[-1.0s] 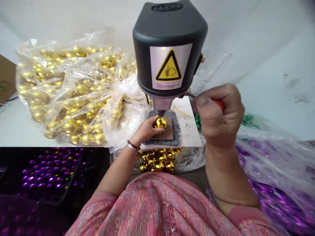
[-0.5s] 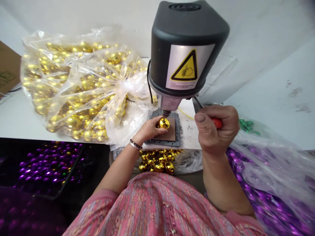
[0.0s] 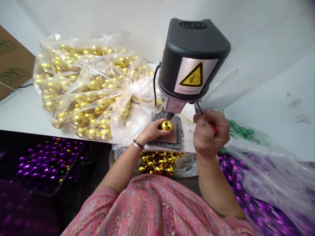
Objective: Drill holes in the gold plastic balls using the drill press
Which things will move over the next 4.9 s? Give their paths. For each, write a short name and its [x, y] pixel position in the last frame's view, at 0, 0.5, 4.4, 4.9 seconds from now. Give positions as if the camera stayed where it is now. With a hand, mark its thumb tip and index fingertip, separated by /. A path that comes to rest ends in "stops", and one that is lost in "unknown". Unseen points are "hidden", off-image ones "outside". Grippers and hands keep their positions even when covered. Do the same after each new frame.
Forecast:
drill press lever with red knob: [211, 128] [225, 106] hidden [219, 124]
clear plastic bag of gold balls: [94, 90] [94, 90] hidden [97, 97]
right hand: [198, 122]/[201, 114] [227, 92]/[213, 87] unknown

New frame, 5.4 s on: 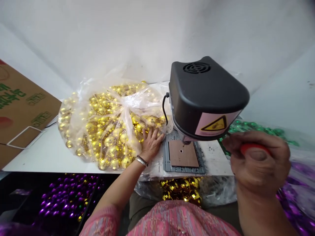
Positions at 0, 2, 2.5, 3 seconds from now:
drill press lever with red knob: [253, 150] [256, 126] [257, 96] [253, 92]
clear plastic bag of gold balls: [113, 125] [112, 126] [110, 126] [108, 129]
left hand: [159, 140]/[164, 135] [142, 157]/[138, 147] [136, 152]/[123, 143] [134, 169]/[127, 160]
right hand: [247, 148]/[234, 138] [257, 112]/[237, 112] [252, 72]/[230, 85] [131, 122]/[132, 116]

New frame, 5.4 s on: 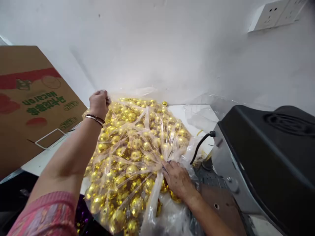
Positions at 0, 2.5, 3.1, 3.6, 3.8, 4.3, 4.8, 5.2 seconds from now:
clear plastic bag of gold balls: [135, 161] [121, 134] [126, 142] [129, 144] [127, 141] [129, 143] [129, 145] [129, 148]
left hand: [109, 90]/[106, 93] [158, 151]/[161, 142] [156, 196]/[159, 193] [158, 180]/[152, 165] [157, 157]/[150, 143] [144, 160]/[145, 142] [150, 178]/[154, 169] [148, 188]/[154, 178]
right hand: [164, 170]/[162, 162] [134, 103]/[139, 108] [139, 134]/[140, 132] [171, 157]/[174, 146] [179, 159]/[180, 149] [163, 159]/[167, 154] [169, 184]/[167, 170] [170, 196]/[167, 180]

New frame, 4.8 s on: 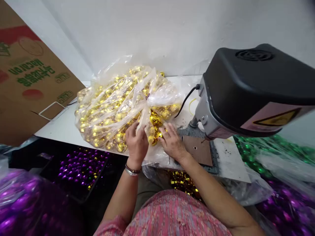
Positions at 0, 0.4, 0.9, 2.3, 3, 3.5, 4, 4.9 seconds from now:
drill press lever with red knob: hidden outside outside outside outside [309, 88] [314, 150] [277, 166]
gold plastic ball: hidden [163, 141] [190, 155] [194, 143] [196, 144] stops
left hand: [145, 131]/[148, 126] [144, 141]/[149, 134] [192, 167]/[186, 146] [199, 149]/[194, 137] [200, 152]/[197, 138] [200, 152]/[197, 140] [200, 152]/[197, 139] [199, 152]/[196, 138]
right hand: [161, 138]/[160, 129] [161, 145]/[160, 136] [193, 159]/[189, 145] [225, 174]/[217, 169] outside [314, 62]/[291, 82] [300, 133]/[275, 129] [265, 154]/[258, 147]

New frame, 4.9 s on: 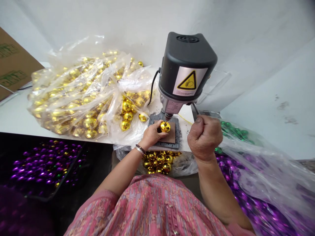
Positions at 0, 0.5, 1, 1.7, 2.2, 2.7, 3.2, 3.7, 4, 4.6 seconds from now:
drill press lever with red knob: [204, 130] [210, 126] [223, 97] [221, 102] [221, 102] [223, 93] [223, 93] [222, 95] [222, 96] [214, 114]
gold plastic ball: [165, 127] [165, 128] [162, 140] hidden hidden hidden hidden hidden hidden hidden
gold plastic ball: [143, 117] [143, 117] [143, 117] [140, 118] [152, 128] [159, 126] [164, 127] [160, 124] [161, 125] [164, 127]
left hand: [166, 134]/[164, 122] [166, 134]/[165, 122] [157, 138]/[158, 125] [144, 122]/[138, 114] [152, 127]/[152, 120] [161, 131]/[159, 120] [164, 133]/[165, 120] [162, 124]/[161, 122] [165, 128]/[163, 123] [167, 132]/[166, 121]
right hand: [197, 121]/[194, 117] [201, 112]/[199, 111] [219, 88]/[213, 95] [216, 95]/[210, 97] [212, 96]/[209, 97] [214, 84]/[209, 90] [215, 85]/[210, 91] [211, 86]/[208, 91] [212, 87]/[208, 91] [206, 107]/[203, 111]

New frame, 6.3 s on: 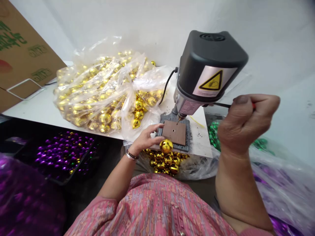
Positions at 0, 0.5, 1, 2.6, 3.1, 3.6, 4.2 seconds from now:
drill press lever with red knob: [251, 106] [249, 109] [247, 109] hidden hidden hidden [229, 126]
gold plastic ball: [136, 123] [136, 121] [166, 127] [167, 123] [172, 124] [176, 128] [176, 127]
left hand: [161, 135]/[162, 125] [139, 126]/[135, 118] [169, 131]/[164, 122] [170, 122]/[167, 118] [176, 128]/[172, 121] [177, 133]/[176, 121] [177, 133]/[177, 123]

